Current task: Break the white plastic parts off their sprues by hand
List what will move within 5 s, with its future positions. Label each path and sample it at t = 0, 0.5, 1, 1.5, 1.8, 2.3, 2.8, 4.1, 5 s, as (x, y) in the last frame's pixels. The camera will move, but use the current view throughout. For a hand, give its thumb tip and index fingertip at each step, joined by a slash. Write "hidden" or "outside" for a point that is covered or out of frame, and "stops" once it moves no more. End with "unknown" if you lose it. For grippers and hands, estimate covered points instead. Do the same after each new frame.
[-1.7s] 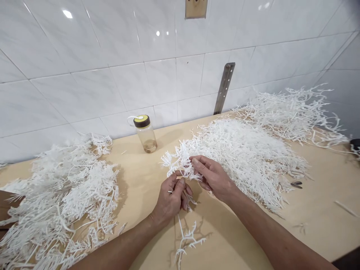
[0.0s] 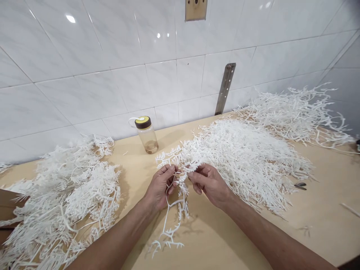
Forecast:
left hand: (178, 165)/(177, 171) (180, 167)/(176, 172) (186, 175)/(182, 178) (179, 168)/(177, 171) (176, 167)/(176, 170) (177, 168)/(174, 174) (183, 168)/(180, 174) (188, 173)/(181, 181) (188, 175)/(183, 179)
right hand: (188, 174)/(192, 176) (185, 176)/(187, 173) (189, 177)/(187, 173) (185, 170)/(184, 179) (182, 172)/(185, 186) (189, 171)/(189, 173) (186, 178)/(196, 184) (189, 172)/(188, 176) (187, 177)/(189, 180)

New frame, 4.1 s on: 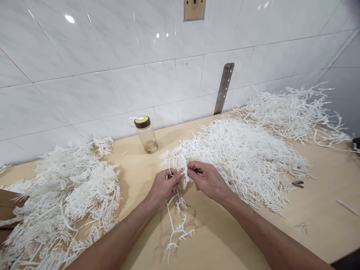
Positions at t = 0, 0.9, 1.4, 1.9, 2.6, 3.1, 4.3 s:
left hand: (187, 172)/(180, 179) (187, 174)/(182, 178) (178, 165)/(175, 173) (176, 163)/(172, 169) (180, 167)/(174, 167) (179, 168)/(173, 170) (190, 179)/(187, 177)
right hand: (187, 171)/(187, 175) (186, 176)/(188, 179) (186, 171)/(185, 170) (188, 167)/(188, 171) (186, 172)/(187, 176) (189, 174)/(191, 177) (197, 180)/(197, 182)

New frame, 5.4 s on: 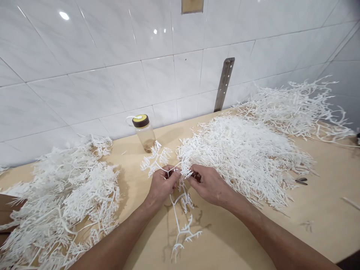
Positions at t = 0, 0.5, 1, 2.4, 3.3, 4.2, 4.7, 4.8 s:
left hand: (182, 171)/(180, 174) (187, 175)/(184, 178) (188, 175)/(184, 183) (183, 169)/(180, 177) (188, 177)/(184, 178) (187, 175)/(179, 181) (181, 171)/(177, 175) (182, 170)/(178, 176)
right hand: (192, 178)/(194, 182) (191, 169)/(193, 176) (190, 171)/(191, 173) (188, 172)/(187, 176) (195, 178)/(192, 176) (191, 172)/(189, 177) (189, 167)/(187, 168) (185, 172)/(182, 172)

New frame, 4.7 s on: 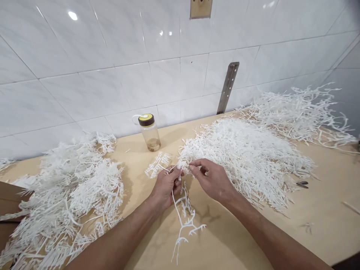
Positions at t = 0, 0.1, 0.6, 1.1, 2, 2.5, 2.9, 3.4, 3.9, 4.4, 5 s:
left hand: (185, 169)/(180, 173) (185, 168)/(181, 174) (189, 173)/(183, 177) (185, 168)/(180, 173) (188, 171)/(181, 177) (185, 166)/(178, 170) (187, 168)/(183, 170) (190, 168)/(186, 172) (186, 169)/(183, 169) (190, 169)/(190, 170) (185, 166)/(180, 174)
right hand: (192, 165)/(190, 166) (188, 170)/(185, 171) (190, 173)/(189, 176) (200, 161)/(200, 161) (202, 163)/(201, 169) (185, 171)/(186, 176) (186, 168)/(191, 175) (189, 172)/(193, 177) (185, 174)/(187, 177) (189, 179)/(188, 182) (186, 174)/(188, 179)

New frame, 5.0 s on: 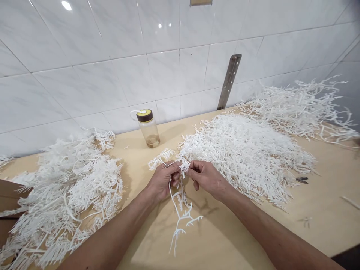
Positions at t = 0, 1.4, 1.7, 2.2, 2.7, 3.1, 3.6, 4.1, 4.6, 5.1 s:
left hand: (184, 162)/(179, 171) (182, 160)/(179, 165) (182, 163)/(177, 166) (179, 160)/(174, 163) (184, 161)/(179, 166) (182, 159)/(177, 165) (182, 162)/(175, 164) (181, 167)/(176, 168) (178, 160)/(174, 162) (181, 163)/(178, 162)
right hand: (185, 170)/(187, 175) (182, 172)/(185, 178) (188, 171)/(188, 176) (197, 161)/(194, 158) (177, 173)/(178, 180) (182, 173)/(184, 180) (181, 174)/(180, 181) (183, 179)/(184, 185) (182, 175)/(184, 181) (186, 169)/(189, 173)

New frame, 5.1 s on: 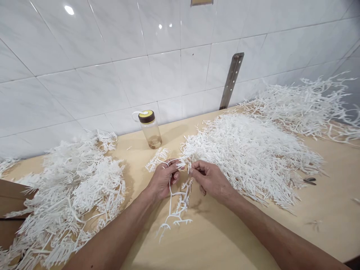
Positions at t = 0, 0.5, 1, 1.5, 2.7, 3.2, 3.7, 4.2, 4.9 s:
white plastic branched sprue: (174, 184) (176, 182) (178, 184) (180, 185) (181, 185) (181, 183) (175, 180) (181, 180) (183, 182)
left hand: (184, 164)/(180, 163) (185, 164)/(180, 162) (190, 167)/(185, 166) (192, 168)/(186, 170) (191, 169)/(184, 177) (187, 163)/(184, 171) (178, 160)/(177, 167) (185, 165)/(183, 170) (188, 165)/(186, 172)
right hand: (189, 170)/(192, 174) (194, 159)/(192, 168) (188, 170)/(191, 172) (189, 168)/(190, 171) (197, 161)/(196, 161) (193, 167)/(197, 170) (188, 176)/(189, 181) (192, 166)/(188, 169) (193, 167)/(189, 169)

